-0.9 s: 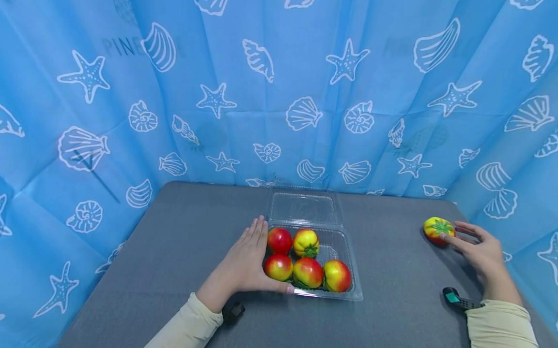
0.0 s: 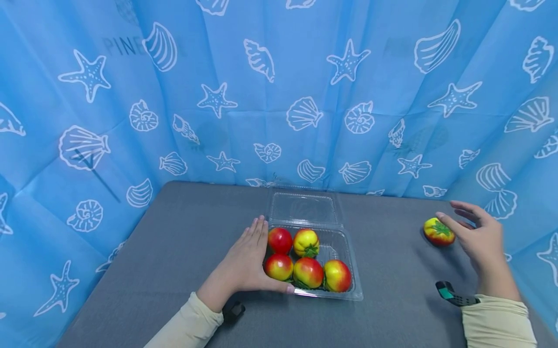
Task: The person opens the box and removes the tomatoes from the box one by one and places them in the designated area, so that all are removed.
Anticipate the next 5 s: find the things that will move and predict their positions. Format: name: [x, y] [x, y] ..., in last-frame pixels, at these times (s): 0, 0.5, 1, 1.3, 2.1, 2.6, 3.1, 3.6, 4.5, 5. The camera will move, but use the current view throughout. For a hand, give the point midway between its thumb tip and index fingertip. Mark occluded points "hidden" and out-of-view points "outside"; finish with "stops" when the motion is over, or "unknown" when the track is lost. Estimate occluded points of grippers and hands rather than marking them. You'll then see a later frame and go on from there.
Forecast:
right hand: [449, 206] [397, 210] [357, 234] [341, 250] [336, 271] [336, 274] [336, 273] [336, 273] [340, 268] [345, 261]

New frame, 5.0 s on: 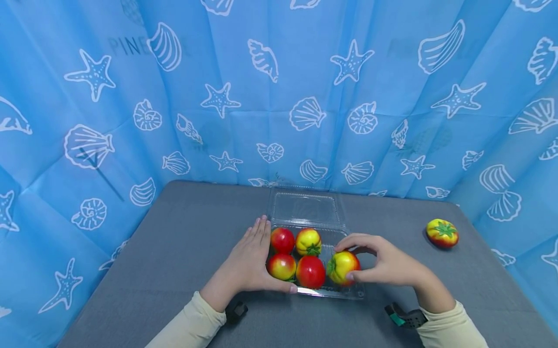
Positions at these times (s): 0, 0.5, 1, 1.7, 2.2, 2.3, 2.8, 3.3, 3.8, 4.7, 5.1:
yellow-red tomato with green stem: [344, 268] [345, 253] [352, 239] [365, 226] [370, 226] [370, 228] [368, 233] [370, 234] [386, 228] [406, 227] [406, 227]
right hand: [347, 261] [353, 245] [362, 235] [376, 225] [381, 224] [380, 225] [375, 230] [376, 232] [395, 227] [416, 226] [415, 226]

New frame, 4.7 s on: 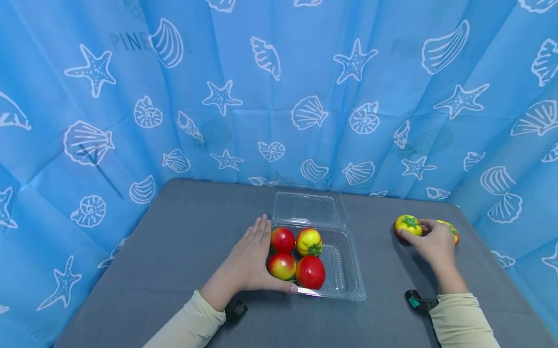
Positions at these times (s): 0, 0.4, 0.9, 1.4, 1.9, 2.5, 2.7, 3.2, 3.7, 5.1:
right hand: [417, 227] [416, 227] [415, 226] [416, 225] [416, 222] [405, 217] [397, 216] [373, 220] [347, 238] [322, 270]

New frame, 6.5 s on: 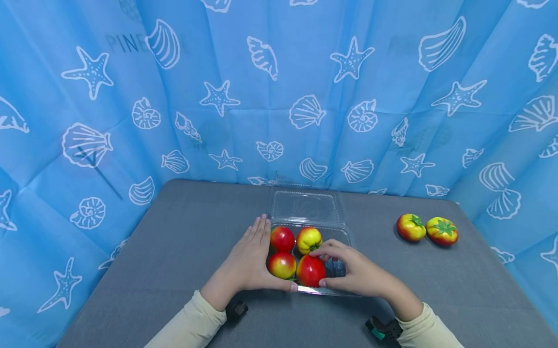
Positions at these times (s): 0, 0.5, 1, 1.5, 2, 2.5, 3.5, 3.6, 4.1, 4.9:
mostly red tomato: [311, 271] [312, 269] [315, 264] [323, 255] [335, 242] [350, 227] [367, 222] [367, 222] [368, 229] [365, 232]
right hand: [319, 269] [321, 267] [326, 261] [335, 253] [348, 240] [362, 226] [378, 219] [379, 220] [378, 226] [371, 228]

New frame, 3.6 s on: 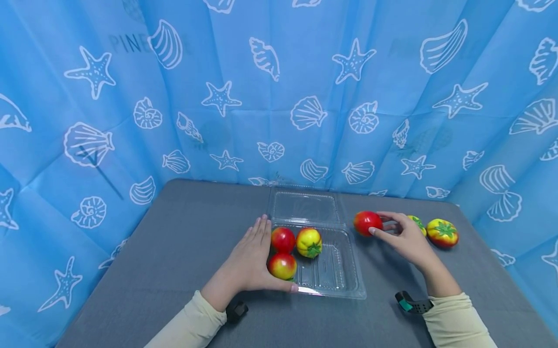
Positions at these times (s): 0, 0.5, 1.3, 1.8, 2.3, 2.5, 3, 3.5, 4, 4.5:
mostly red tomato: [368, 223] [369, 230] [365, 233] [372, 232] [379, 229] [380, 228] stops
right hand: [379, 221] [378, 227] [372, 230] [378, 228] [384, 226] [386, 225] [389, 225] [382, 222] [363, 225] [347, 234]

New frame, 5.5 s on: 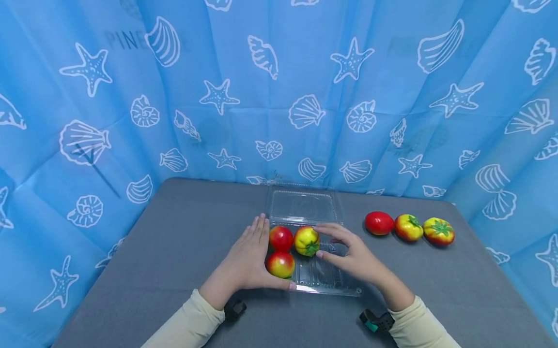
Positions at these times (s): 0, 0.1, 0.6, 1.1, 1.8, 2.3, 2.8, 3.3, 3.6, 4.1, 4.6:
yellow-red tomato with green stem: [307, 241] [307, 241] [309, 243] [311, 245] [312, 248] [315, 249] [316, 248] [315, 239] [318, 235] [326, 230] [337, 226]
right hand: [321, 242] [320, 242] [319, 244] [321, 246] [320, 247] [322, 249] [321, 248] [325, 238] [330, 232] [338, 226] [350, 224]

